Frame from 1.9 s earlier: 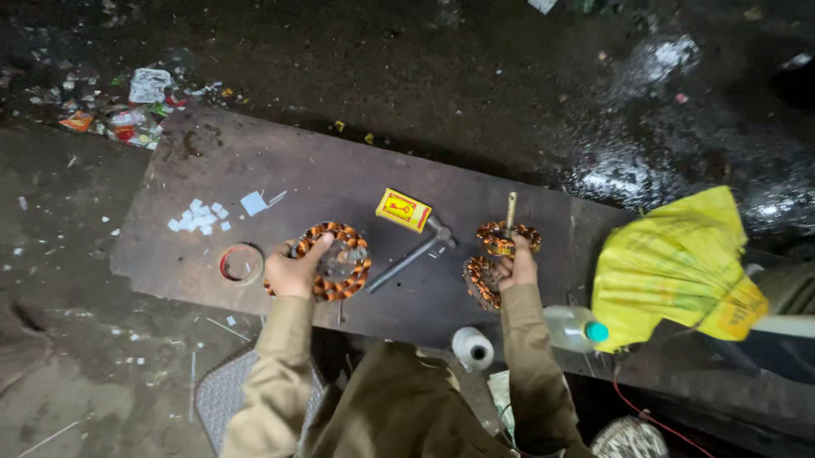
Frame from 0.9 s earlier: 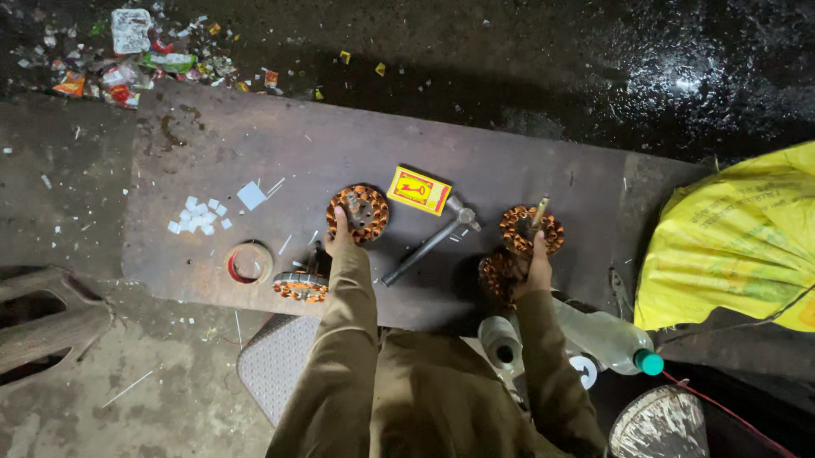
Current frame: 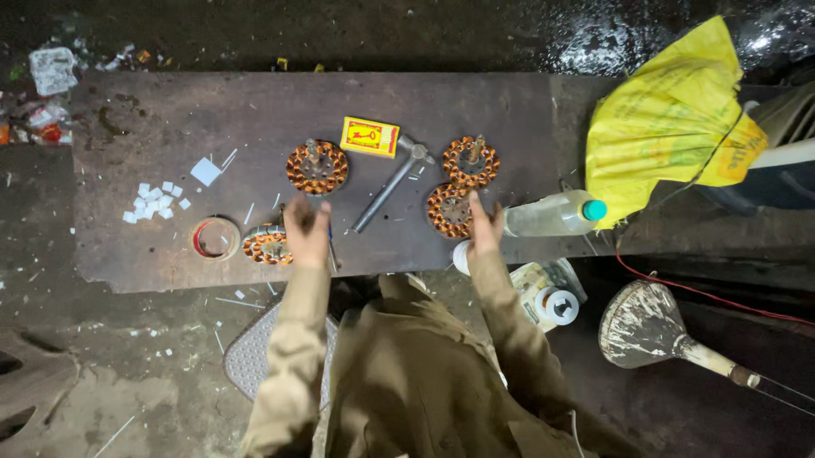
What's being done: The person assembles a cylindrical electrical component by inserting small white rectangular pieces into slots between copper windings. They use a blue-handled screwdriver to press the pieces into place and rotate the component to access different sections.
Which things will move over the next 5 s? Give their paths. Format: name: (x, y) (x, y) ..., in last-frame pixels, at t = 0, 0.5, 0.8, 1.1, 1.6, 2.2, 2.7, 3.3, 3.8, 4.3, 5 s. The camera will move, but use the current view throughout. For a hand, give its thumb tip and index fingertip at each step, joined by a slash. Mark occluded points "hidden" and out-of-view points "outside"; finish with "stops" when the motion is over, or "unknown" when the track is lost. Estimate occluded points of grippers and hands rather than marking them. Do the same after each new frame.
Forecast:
left hand: (327, 196)/(297, 185) (270, 275)/(258, 278) (190, 246)/(183, 245) (187, 240)/(190, 249) (212, 222)/(216, 232) (184, 238)/(180, 238) (213, 219)/(211, 210) (162, 201)/(150, 183) (154, 191)/(151, 185) (164, 191)/(156, 180) (145, 195)/(146, 183)
right hand: (474, 185)/(492, 182) (444, 280)/(452, 267) (409, 256)/(415, 249) (400, 248)/(405, 240) (375, 246)/(389, 238) (323, 255)/(328, 251) (291, 279)/(296, 289) (231, 293)/(237, 315) (239, 292)/(243, 314) (260, 286)/(260, 304) (214, 281)/(210, 277)

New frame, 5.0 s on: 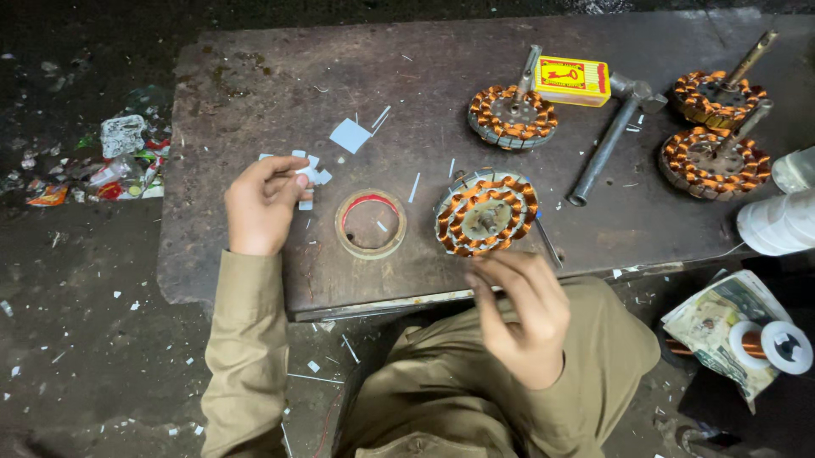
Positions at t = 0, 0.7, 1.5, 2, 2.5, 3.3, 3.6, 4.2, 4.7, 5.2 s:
copper-wound stator with white inserts: (486, 214) (486, 214) (490, 229) (488, 248) (496, 259) (496, 253) (495, 250) (495, 253) (487, 246) (484, 249)
blue-handled screwdriver: (540, 226) (540, 226) (540, 226) (543, 209) (618, 238) (602, 238) (593, 233) (573, 305) (652, 298) (616, 252)
small white insulation piece: (303, 173) (458, 294) (537, 254) stops
left hand: (303, 180)/(303, 163) (451, 289)/(462, 278) (540, 214)/(527, 168) (508, 257)/(510, 223) (512, 265)/(516, 234) (510, 256)/(512, 223) (504, 254)/(512, 223) (507, 252)/(516, 223) (514, 256)/(514, 224) (514, 260)/(511, 223)
right hand: (475, 278)/(482, 264) (477, 324)/(462, 298) (544, 261)/(547, 246) (537, 208)/(554, 203) (621, 227)/(691, 204) (581, 216)/(662, 223) (564, 223)/(615, 196) (593, 289)/(623, 333) (661, 286)/(711, 311) (616, 237)/(663, 249)

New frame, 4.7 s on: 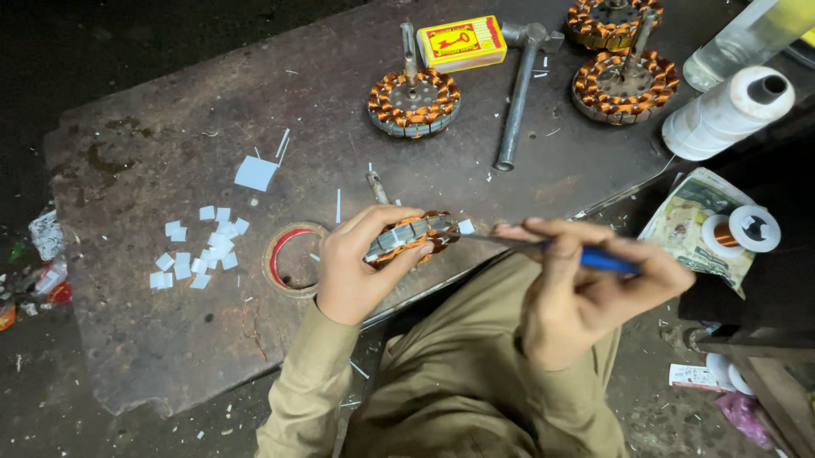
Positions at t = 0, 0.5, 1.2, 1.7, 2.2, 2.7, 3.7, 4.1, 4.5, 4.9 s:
blue-handled screwdriver: (560, 249) (517, 212) (501, 280) (501, 243) (509, 280) (541, 200) (485, 179) stops
small white insulation piece: (466, 226) (466, 226) (466, 226) (466, 226) (466, 226) (466, 226) (466, 229) (444, 232) (430, 240) (434, 242)
right hand: (562, 237)/(613, 248) (511, 198)/(557, 196) (519, 244)/(569, 286) (479, 232)/(534, 244) (508, 258)/(538, 270) (533, 184)/(571, 160) (479, 234)/(478, 224) (471, 247)/(467, 231) (471, 259)/(445, 243) (480, 251)/(455, 242)

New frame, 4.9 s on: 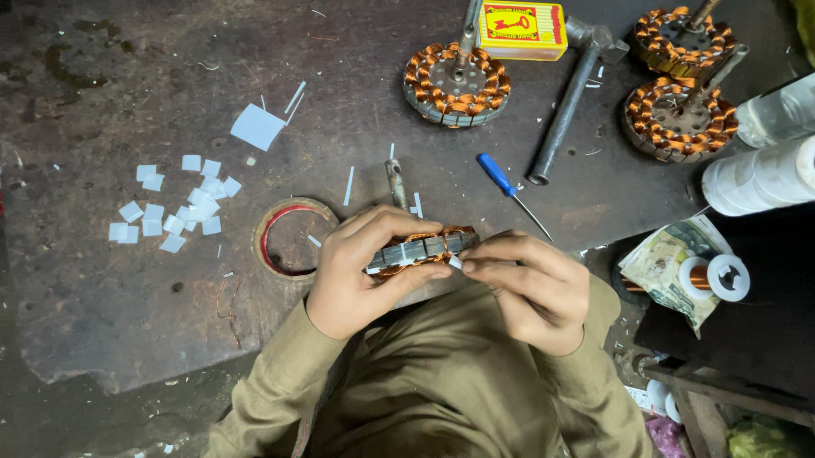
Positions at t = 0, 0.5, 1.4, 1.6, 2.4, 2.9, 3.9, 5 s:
small white insulation piece: (455, 262) (454, 250) (448, 246) (448, 246) (443, 249) (440, 245) (447, 271) hidden
left hand: (444, 272)/(430, 230) (448, 268)/(439, 228) (444, 263)/(443, 223) (445, 263)/(443, 220) (444, 266)/(444, 224) (436, 269)/(442, 217) (453, 290)/(431, 235) (429, 288)/(405, 240)
right hand: (503, 281)/(480, 268) (480, 293)/(468, 266) (484, 287)/(469, 258) (488, 285)/(469, 252) (485, 290)/(467, 256) (469, 271)/(457, 239) (472, 276)/(476, 218) (512, 209)/(538, 193)

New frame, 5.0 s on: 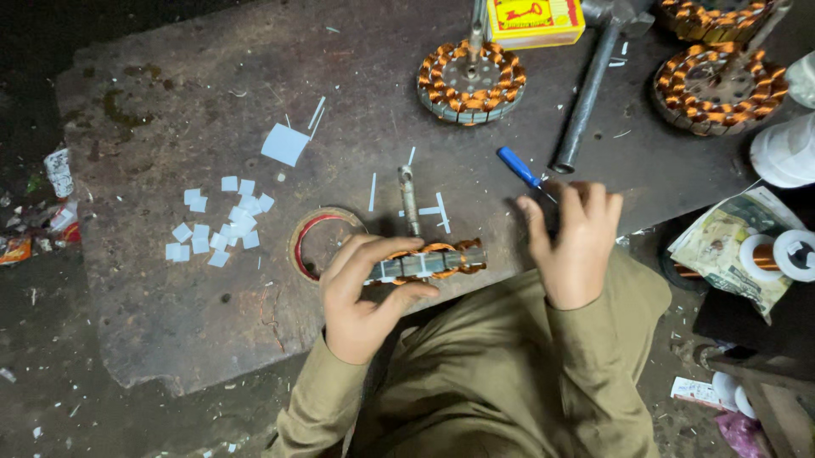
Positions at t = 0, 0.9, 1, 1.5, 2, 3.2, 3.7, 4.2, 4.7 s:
copper-wound stator with white inserts: (427, 263) (420, 256) (418, 255) (421, 258) (418, 251) (432, 257) (429, 255) (421, 240) (394, 229)
blue-handled screwdriver: (535, 183) (578, 254) (557, 243) (541, 303) (582, 290) (531, 356) (569, 304) (560, 207) (501, 197)
left hand: (439, 287)/(411, 241) (436, 280)/(422, 227) (438, 279)/(429, 228) (445, 279)/(430, 237) (442, 275)/(431, 236) (447, 275)/(445, 239) (438, 272)/(445, 244) (430, 221)/(433, 198) (252, 188)/(259, 170)
right hand: (525, 198)/(551, 179) (552, 250)/(607, 190) (536, 237)/(580, 180) (515, 290)/(564, 291) (575, 285)/(602, 278) (515, 341)/(550, 335) (567, 299)/(580, 284) (542, 197)/(559, 178) (481, 202)/(503, 181)

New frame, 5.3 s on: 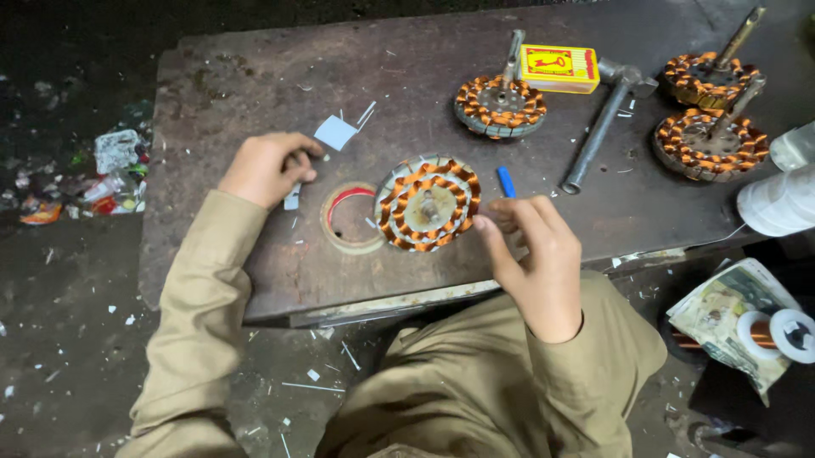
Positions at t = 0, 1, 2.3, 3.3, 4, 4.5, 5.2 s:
copper-wound stator with white inserts: (428, 204) (413, 206) (433, 219) (440, 223) (442, 223) stops
small white insulation piece: hidden (453, 212) (458, 219) (472, 229) (477, 232) (478, 231) (471, 225)
left hand: (315, 176)/(321, 150) (403, 219)/(385, 201) (449, 228)/(442, 195) (456, 233)/(452, 199) (459, 233)/(453, 198) (459, 234)/(453, 199) (458, 225)/(456, 193)
right hand: (484, 220)/(496, 205) (472, 226)/(476, 214) (479, 249)/(468, 221) (493, 243)/(490, 230) (497, 249)/(497, 226) (488, 237)/(495, 232) (484, 256)/(479, 232)

